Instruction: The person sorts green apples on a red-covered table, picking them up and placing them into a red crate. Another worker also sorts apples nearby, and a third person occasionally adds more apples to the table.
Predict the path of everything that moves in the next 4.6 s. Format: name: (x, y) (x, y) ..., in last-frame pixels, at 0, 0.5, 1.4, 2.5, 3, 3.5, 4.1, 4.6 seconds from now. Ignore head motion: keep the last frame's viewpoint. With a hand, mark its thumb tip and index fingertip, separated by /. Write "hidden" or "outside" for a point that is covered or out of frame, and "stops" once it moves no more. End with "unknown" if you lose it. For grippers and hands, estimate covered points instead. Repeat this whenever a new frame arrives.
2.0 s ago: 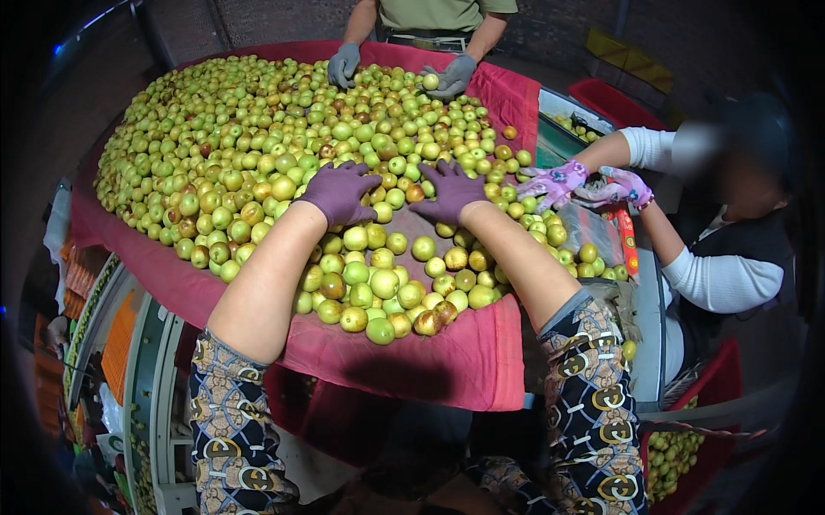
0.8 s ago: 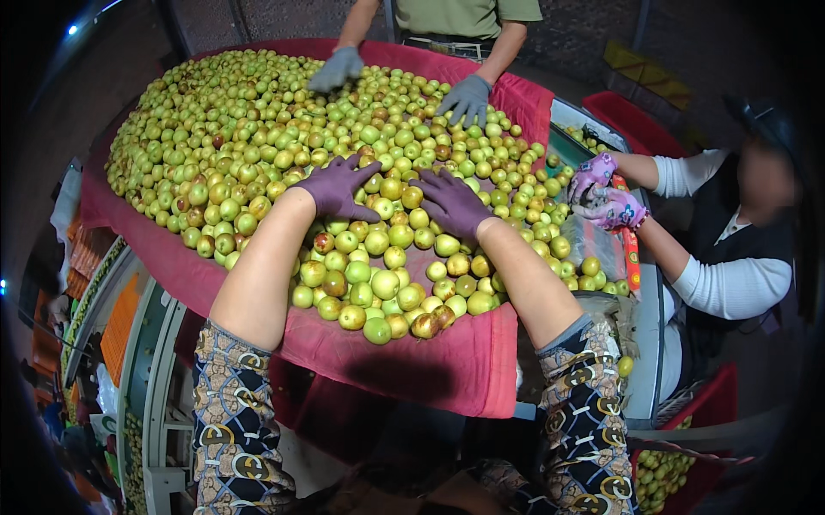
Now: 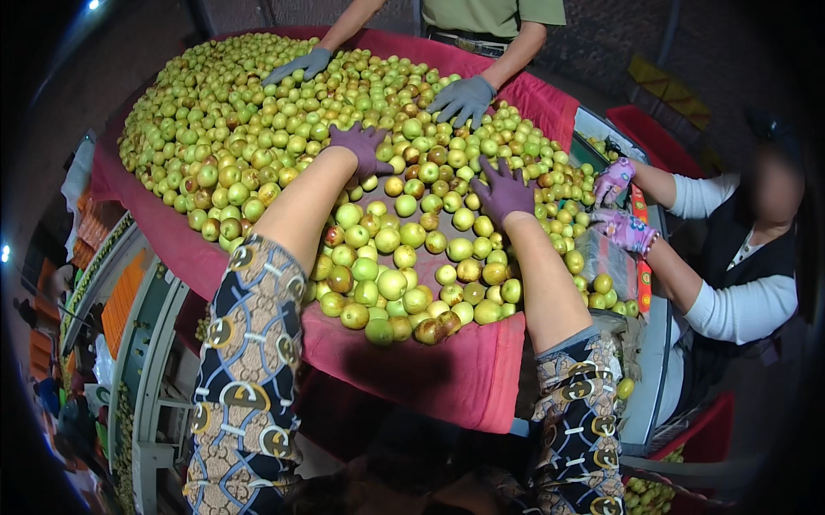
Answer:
left hand: (391, 171)/(384, 131) (407, 157)/(412, 116) (424, 342)/(452, 308) (416, 197)/(422, 165) (419, 190)/(427, 167) (408, 199)/(419, 176) (430, 331)/(451, 326) (423, 276)/(428, 272)
right hand: (471, 183)/(485, 158) (500, 176)/(509, 161) (466, 197)/(463, 187) (524, 142)/(507, 154) (456, 249)/(442, 270) (681, 512)/(686, 486) (493, 253)/(504, 218) (491, 231)/(482, 203)

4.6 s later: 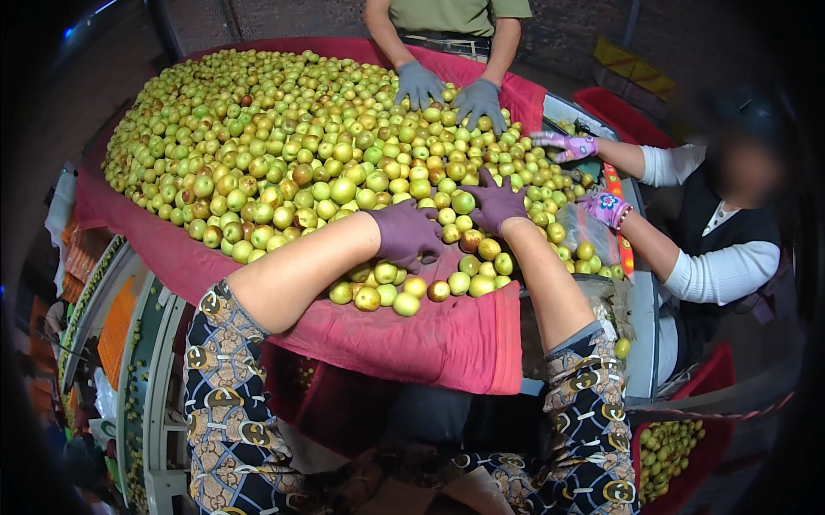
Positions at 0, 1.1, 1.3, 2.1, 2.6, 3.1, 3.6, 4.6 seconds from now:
yellow apple with a dark scar: hidden hidden hidden hidden (348, 221) hidden hidden (474, 387)
left hand: (414, 263)/(419, 260) (342, 147)/(350, 119) (331, 145)/(324, 118) (327, 238)/(336, 209) (349, 242)/(361, 220) (366, 175)/(373, 179) (423, 233)/(434, 225) (361, 212)/(371, 187)
right hand: (473, 216)/(461, 191) (486, 191)/(491, 171) (487, 183)/(488, 170) (478, 185)/(478, 167) (478, 184)/(477, 164) (463, 199)/(464, 178) (439, 236)/(432, 208) (468, 404)/(460, 364)

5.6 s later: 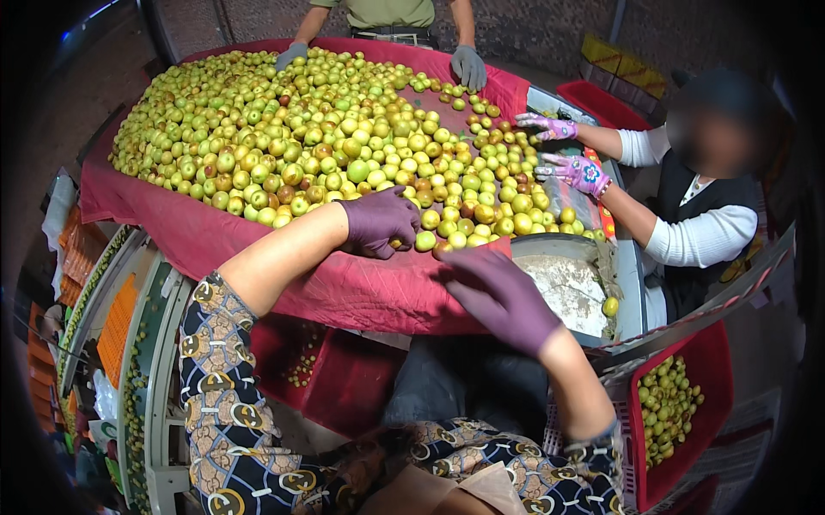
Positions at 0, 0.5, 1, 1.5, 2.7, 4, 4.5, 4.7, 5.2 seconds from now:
left hand: (393, 248)/(395, 248) (383, 187)/(388, 182) (357, 160)/(355, 126) (344, 148)/(330, 123) (349, 190)/(359, 180) (361, 177)/(369, 155) (361, 182)/(367, 158) (363, 185)/(374, 164) (332, 168)/(335, 157)
right hand: (454, 295)/(447, 255) (423, 219)/(407, 181) (415, 193)/(407, 165) (479, 159)/(487, 142) (463, 141)/(472, 129) (401, 170)/(401, 142) (426, 156)/(436, 137) (445, 149)/(457, 130) (458, 152)/(456, 137)

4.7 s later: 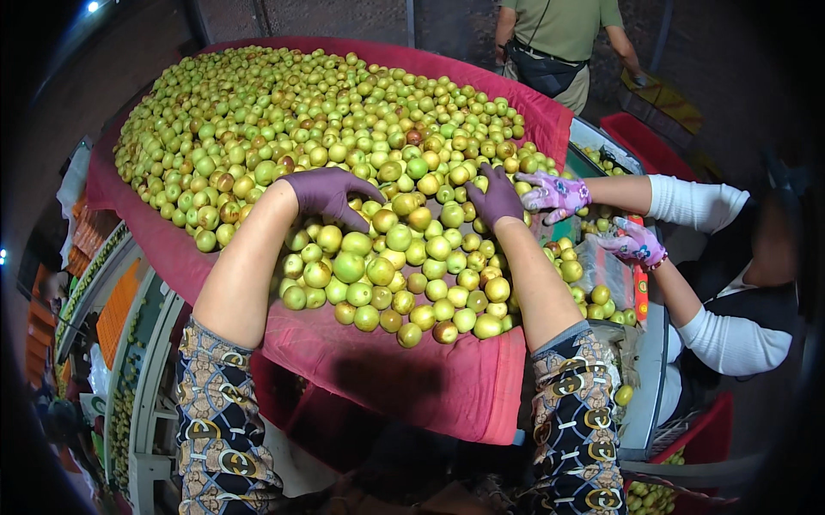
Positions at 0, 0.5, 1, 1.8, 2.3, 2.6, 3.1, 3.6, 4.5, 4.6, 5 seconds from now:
dark red apple: (414, 136) (414, 136) (414, 136) hidden hidden outside hidden hidden hidden hidden hidden
left hand: (364, 232)/(380, 204) (332, 203)/(337, 188) (386, 222)/(394, 189) (391, 254)/(406, 208) (379, 241)/(400, 199) (381, 232)/(405, 194) (384, 233)/(407, 195) (380, 235)/(408, 195) (393, 212)/(397, 201) (393, 213)/(399, 200) (400, 216)/(406, 201)
right hand: (468, 187)/(484, 163) (482, 191)/(482, 172) (437, 214)/(434, 186) (409, 144)/(406, 138) (395, 178)/(410, 177) outside/(487, 504) outside/(593, 496) (414, 307)/(410, 250) (488, 199)/(490, 176) (496, 198)/(498, 177) (480, 214)/(473, 202)

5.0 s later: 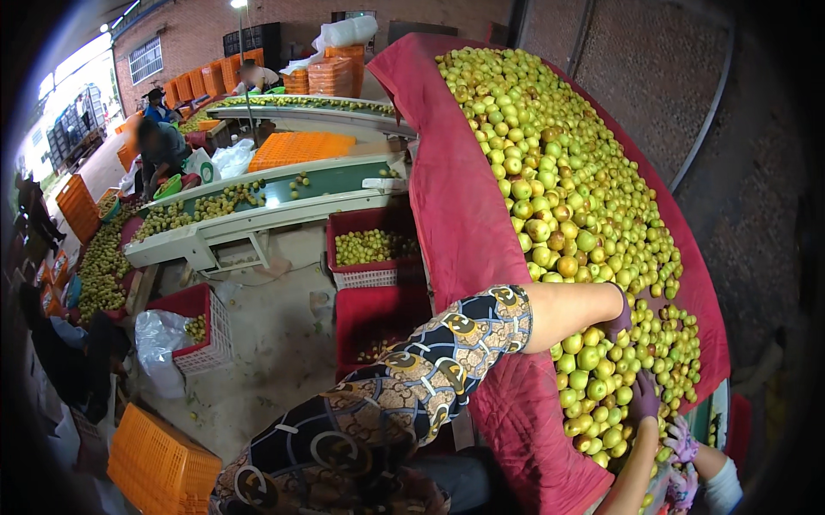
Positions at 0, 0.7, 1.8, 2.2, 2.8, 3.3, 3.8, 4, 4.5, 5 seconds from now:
left hand: (609, 341)/(615, 334) (611, 340)/(616, 329) (598, 318)/(614, 301) (599, 281)/(608, 271) (593, 365)/(624, 362) (569, 396)/(583, 396) (591, 340)/(606, 337) (599, 306)/(617, 295) (601, 302)/(615, 283) (603, 289)/(616, 278)
right hand: (635, 385)/(638, 373) (573, 416)/(618, 366) (616, 375)/(645, 355) (646, 379)/(664, 373) (649, 387)/(662, 376) (650, 386)/(662, 376) (653, 382)/(665, 374) (652, 374)/(667, 366) (651, 369)/(664, 355) (601, 370)/(607, 346)

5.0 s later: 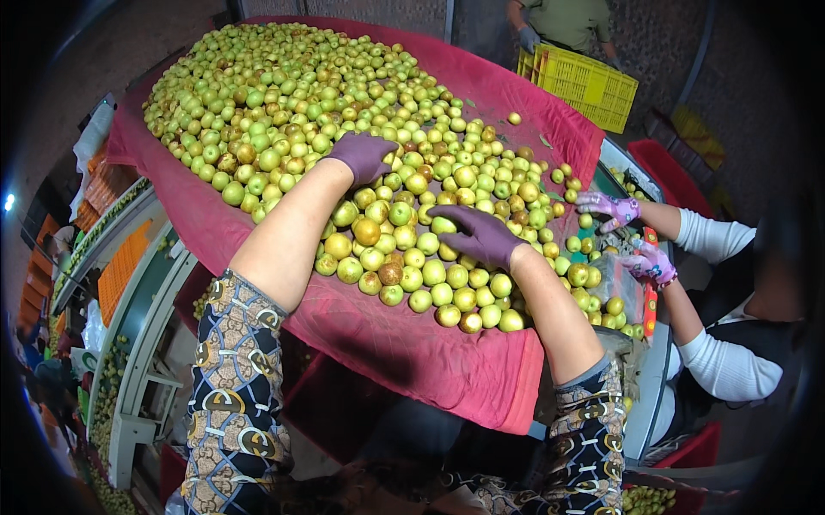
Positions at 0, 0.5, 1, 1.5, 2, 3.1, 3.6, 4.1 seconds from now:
yellow-green apple: (443, 227) (492, 203) outside hidden hidden hidden hidden hidden
left hand: (388, 168)/(397, 148) (423, 196)/(432, 175) (418, 195)/(429, 174) (424, 191)/(440, 170) (430, 206)/(446, 179) (459, 241)/(490, 216) (455, 240)/(481, 219) (457, 236)/(487, 216)
right hand: (441, 241)/(430, 215) (468, 198)/(473, 201) outside/(643, 510) unknown

